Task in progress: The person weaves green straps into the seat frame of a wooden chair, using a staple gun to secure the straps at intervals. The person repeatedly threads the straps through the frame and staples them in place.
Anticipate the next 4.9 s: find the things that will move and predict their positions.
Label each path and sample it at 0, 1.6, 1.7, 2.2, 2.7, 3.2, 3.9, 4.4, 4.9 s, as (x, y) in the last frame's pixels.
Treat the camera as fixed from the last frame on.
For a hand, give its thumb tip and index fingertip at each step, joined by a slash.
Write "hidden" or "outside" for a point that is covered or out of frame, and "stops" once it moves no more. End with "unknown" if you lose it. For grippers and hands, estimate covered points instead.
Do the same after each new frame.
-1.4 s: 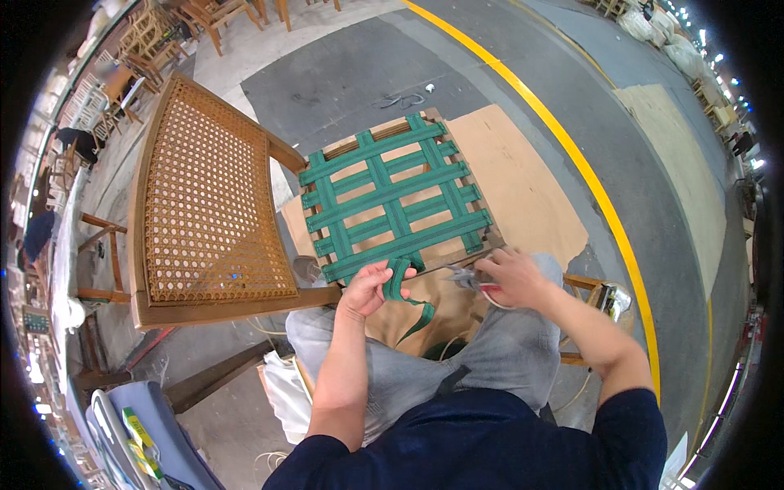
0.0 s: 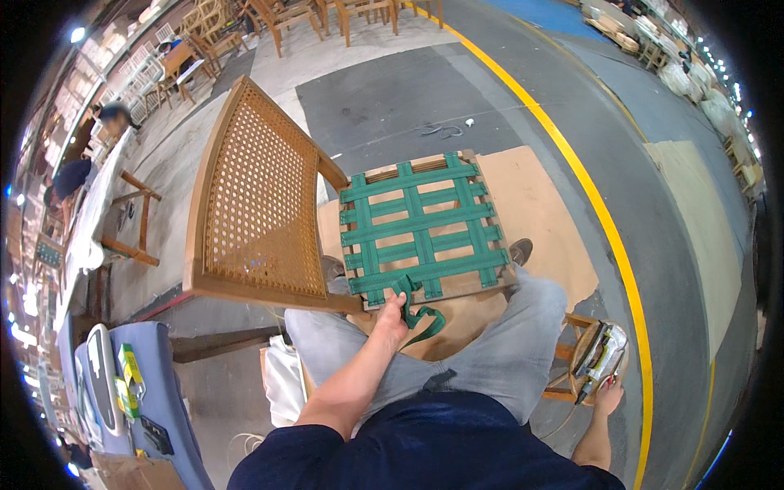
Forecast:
long green webbing strap: (415, 311) (400, 259) (396, 251) (397, 257) (397, 253) (395, 246) (396, 251) (395, 246) (393, 242)
left hand: (403, 291)/(407, 286) (395, 278)/(393, 268) (388, 245)/(392, 241) (363, 211)/(381, 206) (378, 213)/(389, 213) (411, 279)/(405, 277) (379, 197)/(385, 203) (380, 189)/(381, 194) (381, 192)/(378, 185)
right hand: (607, 380)/(620, 372) (394, 228)/(398, 231) (392, 220)/(397, 217) (396, 215)/(395, 209) (392, 196)/(394, 198) (389, 188)/(390, 195) (390, 194)/(389, 193) (389, 187)/(391, 183) (390, 183)/(388, 179)

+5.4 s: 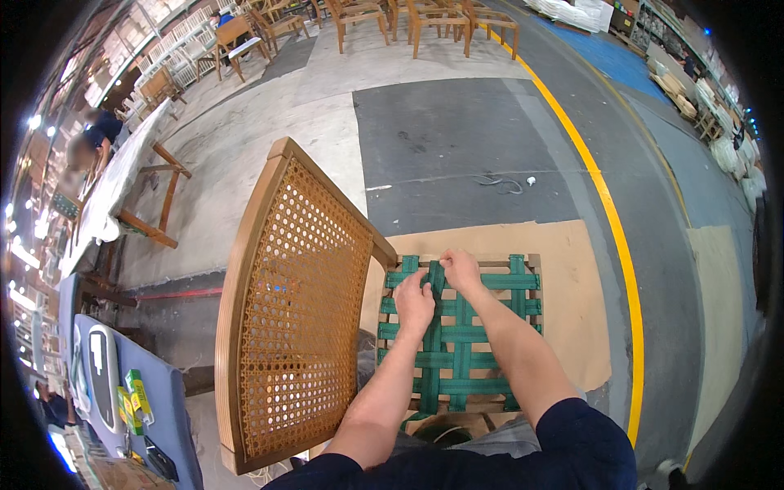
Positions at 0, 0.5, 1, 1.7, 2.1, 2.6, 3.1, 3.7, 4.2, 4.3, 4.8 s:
silver pneumatic staple gun: (605, 449) (605, 449) (605, 449) (592, 460) (616, 408) (461, 273) (451, 273) (443, 277) (439, 277) (436, 276) (431, 279)
long green webbing strap: (432, 343) (431, 350) (417, 353) (423, 365) (430, 358) (437, 352) (440, 350) (437, 362) stops
left hand: (428, 283)/(422, 270) (442, 282)/(435, 260) (438, 284)/(429, 259) (440, 279)/(432, 255) (442, 277)/(436, 255) (442, 281)/(439, 258) (441, 280)/(440, 256) (441, 319)/(436, 299) stops
right hand: (443, 261)/(442, 260) (440, 255)/(442, 253) (599, 338)/(595, 336) (589, 460)/(604, 454) (616, 392)/(627, 382) (453, 249)/(459, 257) (442, 253)/(447, 260) (438, 250)/(444, 255) (437, 253)/(444, 257) stops

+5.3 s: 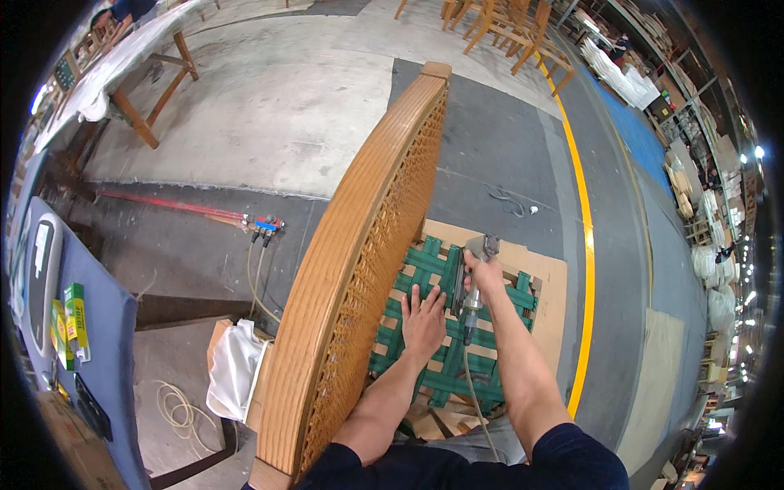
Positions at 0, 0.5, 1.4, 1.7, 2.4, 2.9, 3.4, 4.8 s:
silver pneumatic staple gun: (473, 273) (591, 387) (548, 467) (525, 482) stops
long green webbing strap: (426, 355) (423, 358) (421, 353) (428, 357) (427, 365) (422, 363) (426, 359) (387, 378)
left hand: (442, 310)/(444, 291) (441, 305)/(441, 289) (414, 357)/(402, 362) (424, 363)/(418, 361) (430, 388)/(427, 391) (417, 395)/(407, 396) (429, 361)/(433, 375) (396, 364)/(406, 367)
right hand: (465, 250)/(469, 256) (590, 364)/(585, 367) (558, 460)/(554, 461) (552, 465)/(552, 468) (469, 404)/(473, 393) (409, 381)/(413, 382) (424, 382)/(421, 387) (430, 341)/(418, 340)

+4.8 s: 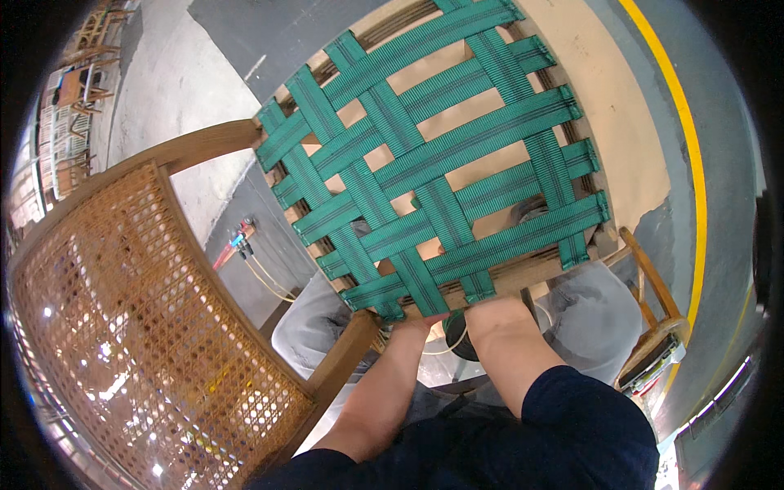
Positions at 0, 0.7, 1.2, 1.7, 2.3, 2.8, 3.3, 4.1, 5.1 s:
silver pneumatic staple gun: (655, 365) (655, 365) (655, 365) (661, 344) (583, 383) (489, 339) (471, 346) (522, 395) (479, 350)
long green webbing strap: (421, 288) (428, 283) (415, 248) (427, 245) (451, 230) (457, 228) (457, 226) (455, 251) (437, 267)
left hand: (418, 266)/(433, 260) (427, 242)/(437, 237) (433, 216)/(439, 215) (421, 214)/(432, 217) (436, 212)/(444, 211) (439, 227)/(447, 225) (441, 231)/(450, 229) (474, 301)/(473, 291) (414, 244)/(441, 250)
right hand: (451, 195)/(436, 205) (448, 196)/(435, 206) (563, 323)/(558, 312) (659, 347)/(668, 343) (571, 375)/(581, 355) (461, 326)/(474, 321) (444, 334)/(463, 325) (505, 365)/(519, 347) (457, 325)/(472, 311)

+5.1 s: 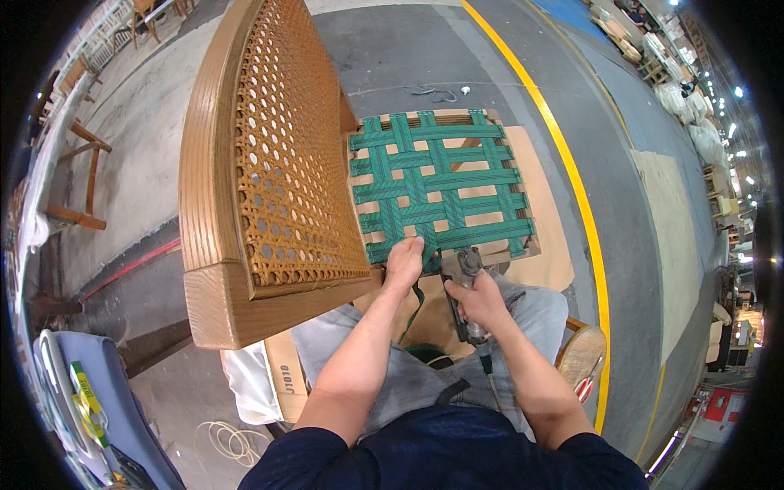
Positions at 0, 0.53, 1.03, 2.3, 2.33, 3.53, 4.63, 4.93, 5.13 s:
red-handled scissors: (586, 385) (586, 385) hidden (580, 400) (579, 405) (517, 283) (627, 396) (655, 370) (655, 370)
silver pneumatic staple gun: (467, 292) (454, 293) (591, 322) (587, 353) stops
long green webbing strap: (426, 260) (425, 256) (416, 272) (417, 282) (417, 284) (425, 274) (416, 320) (427, 321) (454, 320)
left hand: (418, 236)/(430, 250) (421, 236)/(431, 245) (423, 253)/(416, 254) (417, 268)/(422, 272) (417, 268)/(422, 273) (424, 261)/(430, 266) (415, 316)/(410, 312) (431, 309)/(424, 313) (453, 296)/(461, 300)
right hand: (446, 284)/(453, 281) (435, 286)/(443, 284) (595, 303)/(589, 305) (571, 398)/(587, 390) (571, 401)/(587, 391) (488, 280)/(492, 259) (569, 389)/(584, 382) (591, 379)/(606, 373) (605, 354)/(617, 346)

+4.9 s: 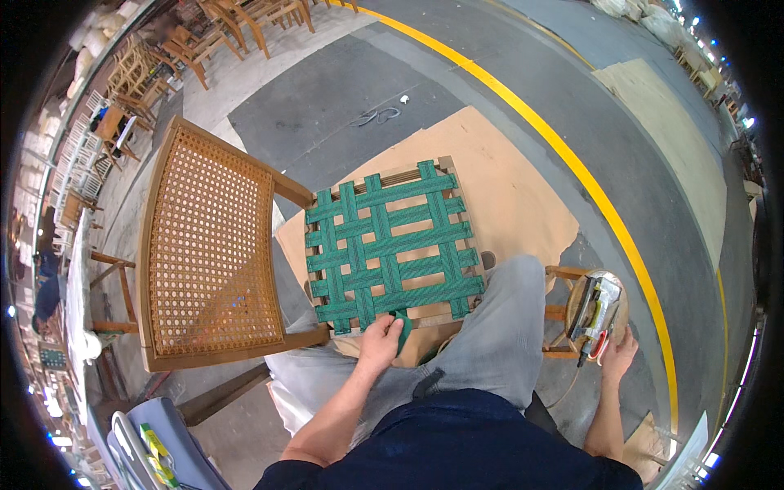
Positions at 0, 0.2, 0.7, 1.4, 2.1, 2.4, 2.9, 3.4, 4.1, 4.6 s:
long green webbing strap: (402, 331) (424, 323) (439, 300) (428, 276) (422, 281) (421, 283) (418, 292) (416, 288) (415, 270) (415, 262)
left hand: (400, 319)/(399, 324) (416, 302)/(425, 303) (422, 274)/(428, 268) (438, 332)/(429, 330) (400, 231)/(408, 230) (401, 226)/(406, 227) (401, 220)/(410, 220) (395, 214)/(405, 213) (399, 223)/(402, 224) (402, 205)/(397, 213)
right hand: (614, 333)/(629, 321) (612, 303)/(624, 290) (434, 251)/(435, 248) (419, 221)/(422, 219) (421, 220)/(420, 215) (421, 231)/(418, 228) (421, 235)/(420, 232) (418, 229)/(414, 224) (408, 193)/(412, 198) (417, 194)/(421, 198)

